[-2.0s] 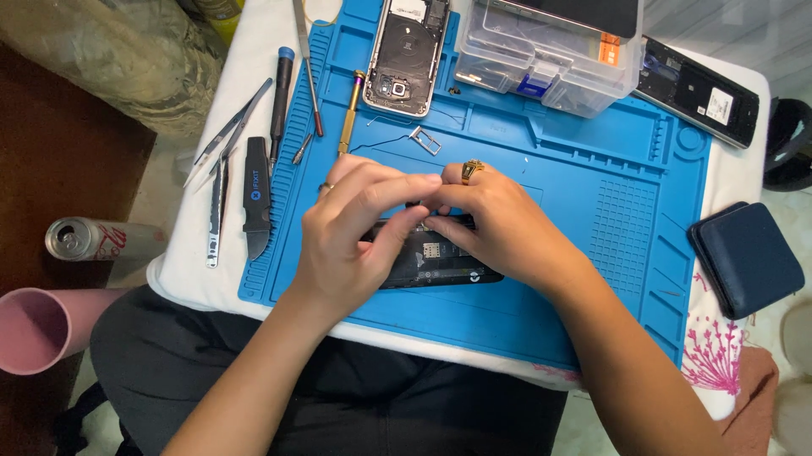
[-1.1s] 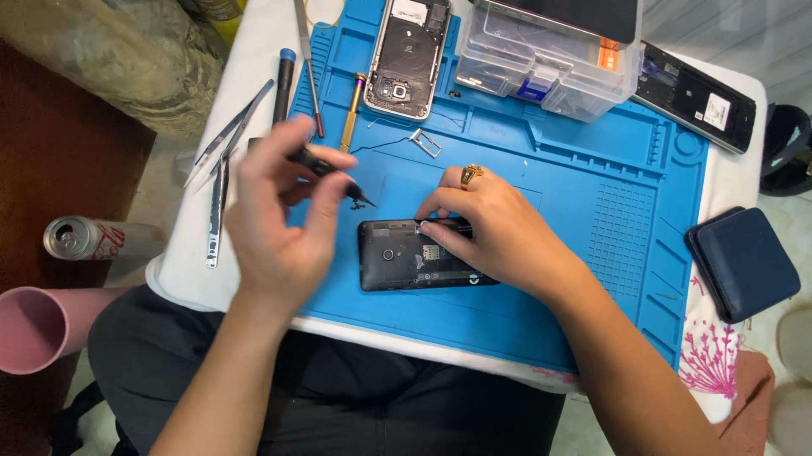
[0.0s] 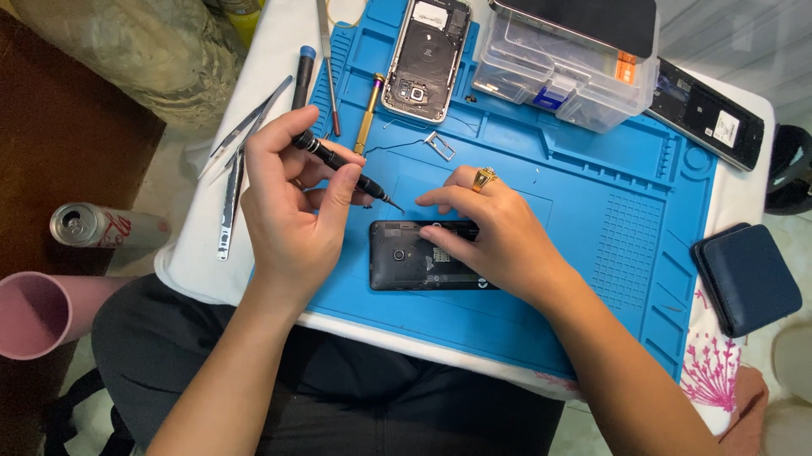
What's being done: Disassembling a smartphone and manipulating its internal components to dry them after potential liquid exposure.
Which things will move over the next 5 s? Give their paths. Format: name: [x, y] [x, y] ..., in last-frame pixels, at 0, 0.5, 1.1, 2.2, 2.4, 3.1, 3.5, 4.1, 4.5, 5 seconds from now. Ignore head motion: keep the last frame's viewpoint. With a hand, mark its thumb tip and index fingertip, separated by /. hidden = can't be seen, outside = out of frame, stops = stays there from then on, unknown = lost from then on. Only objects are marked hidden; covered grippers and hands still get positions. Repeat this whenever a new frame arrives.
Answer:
black precision screwdriver: [346, 170] [364, 181] [365, 182] [365, 184] [386, 222] hidden hidden hidden hidden hidden
left hand: [352, 165]/[312, 115] [372, 180]/[332, 131] [372, 178]/[334, 132] [372, 185]/[328, 136] [408, 234]/[409, 232] [445, 272]/[450, 252] [449, 276]/[458, 265] [449, 279]/[465, 273] [461, 299]/[463, 279] [452, 287]/[464, 282]
right hand: [423, 234]/[419, 206] [417, 232]/[426, 227] [420, 230]/[432, 229] [431, 221]/[439, 221] [438, 208]/[444, 209] stops

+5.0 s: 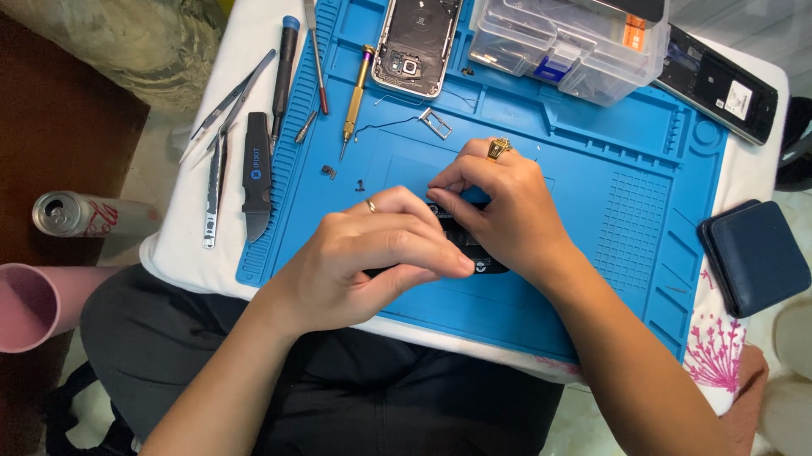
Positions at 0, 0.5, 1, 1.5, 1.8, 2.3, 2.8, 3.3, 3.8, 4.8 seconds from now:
left hand: [447, 272]/[459, 266] [460, 279]/[470, 267] [454, 287]/[462, 263] [445, 274]/[467, 269] [449, 273]/[467, 264] [358, 187]/[298, 124] [370, 187]/[317, 124] [375, 190]/[326, 129] stops
right hand: [432, 190]/[435, 193] [434, 190]/[437, 194] [434, 189]/[439, 195] [431, 190]/[436, 196] [431, 190]/[436, 195] [418, 205]/[430, 208] [418, 208]/[433, 209] [418, 207]/[433, 208] [416, 214]/[432, 207] [416, 215]/[436, 209]

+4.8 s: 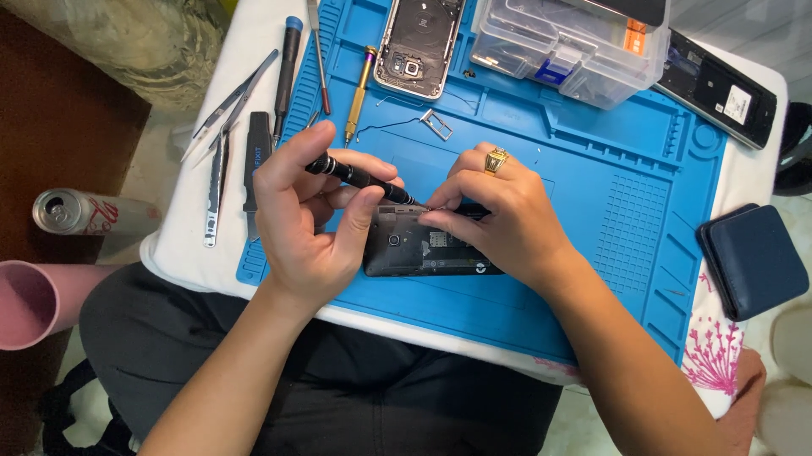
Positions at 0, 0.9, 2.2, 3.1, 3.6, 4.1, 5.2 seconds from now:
left hand: [376, 190]/[326, 131] [456, 268]/[457, 244] [469, 266]/[484, 263] [480, 287]/[492, 267] [467, 268]/[490, 267] [467, 269]/[486, 256] [358, 184]/[294, 148]
right hand: [418, 216]/[439, 210] [435, 189]/[450, 189] [438, 182]/[449, 189] [442, 183]/[450, 188] [450, 175]/[460, 175] [436, 185]/[450, 188] [424, 211]/[444, 206]

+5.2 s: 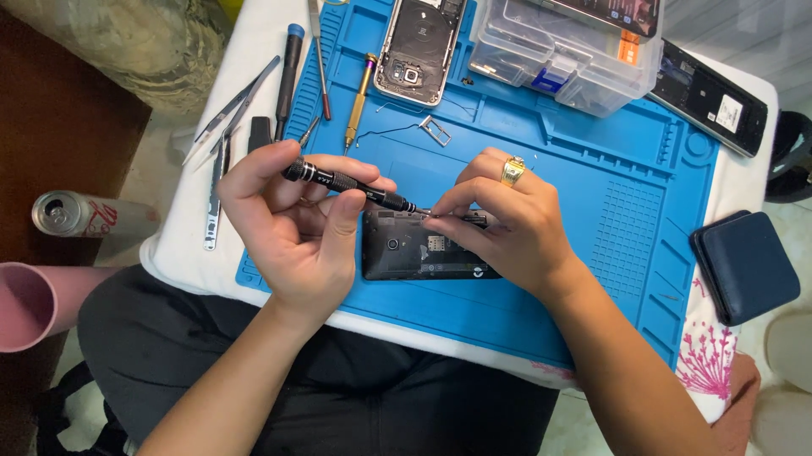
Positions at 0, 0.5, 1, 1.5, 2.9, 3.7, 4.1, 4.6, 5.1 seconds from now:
black precision screwdriver: [355, 189] [359, 197] [333, 177] [378, 194] [393, 208] [394, 212] [395, 213] [389, 212] [329, 164]
black smartphone with back cover off: [433, 244] [433, 244] [433, 244] [404, 255] [397, 261] stops
left hand: [357, 190]/[295, 155] [368, 203]/[326, 166] [338, 180]/[281, 141] [385, 205]/[354, 157] [397, 208]/[401, 192] [386, 208]/[408, 197] [419, 224]/[415, 193] [402, 216]/[413, 194] [329, 154]/[315, 112]
right hand: [422, 216]/[441, 212] [424, 233]/[438, 187] [476, 196]/[490, 203] [458, 219]/[458, 217] [417, 249]/[410, 224] stops

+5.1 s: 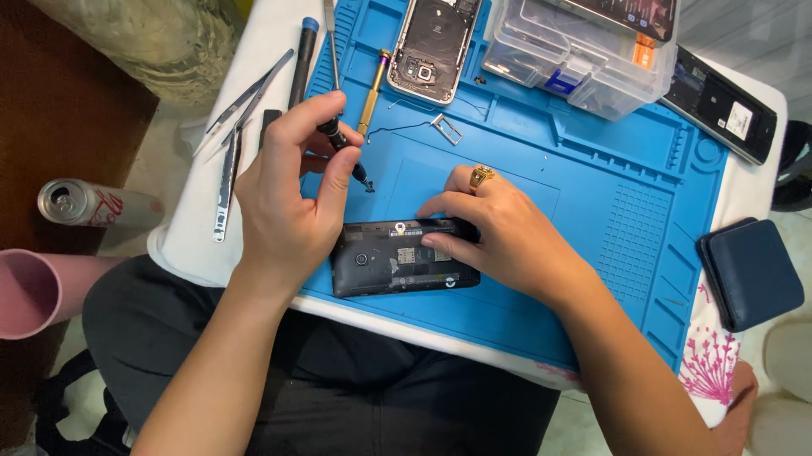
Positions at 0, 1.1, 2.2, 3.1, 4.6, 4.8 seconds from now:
black precision screwdriver: [348, 155] [366, 174] [367, 174] hidden hidden hidden
left hand: [348, 145]/[336, 102] [367, 159]/[328, 109] [372, 166]/[332, 123] [434, 267]/[426, 234] [491, 297]/[507, 285] [496, 297]/[509, 290]
right hand: [427, 241]/[421, 217] [423, 233]/[421, 209] [424, 224]/[436, 226] [441, 202]/[446, 201] [448, 193]/[456, 200] [446, 193]/[457, 200]

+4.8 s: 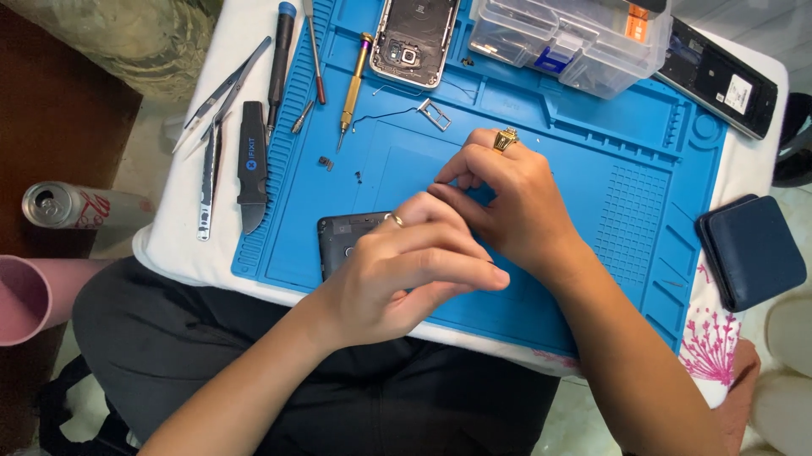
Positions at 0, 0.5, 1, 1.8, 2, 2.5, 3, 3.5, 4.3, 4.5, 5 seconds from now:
black precision screwdriver: hidden hidden hidden hidden hidden [358, 186] [362, 183] [380, 185] [426, 200] [444, 201] hidden
black smartphone with back cover off: [395, 247] [395, 247] [395, 247] [395, 247] [395, 247] [395, 247] [395, 247] [395, 247] [417, 243] [426, 241] [426, 241]
left hand: [484, 288]/[496, 280] [486, 282]/[497, 276] [488, 295]/[501, 284] [481, 278]/[500, 284] [470, 282]/[482, 264] [349, 192]/[301, 152] [351, 190]/[310, 155] [385, 198]/[357, 153] [424, 210]/[417, 180] [437, 212]/[438, 187] [481, 189]/[492, 165]
right hand: [433, 181]/[444, 189] [432, 181]/[442, 188] [437, 179]/[441, 185] [434, 180]/[442, 187] [432, 183]/[441, 187] [427, 193]/[442, 194] [425, 194]/[439, 194] [437, 210]/[440, 183] [454, 209]/[441, 207] [457, 206]/[446, 205] [450, 200]/[463, 205]

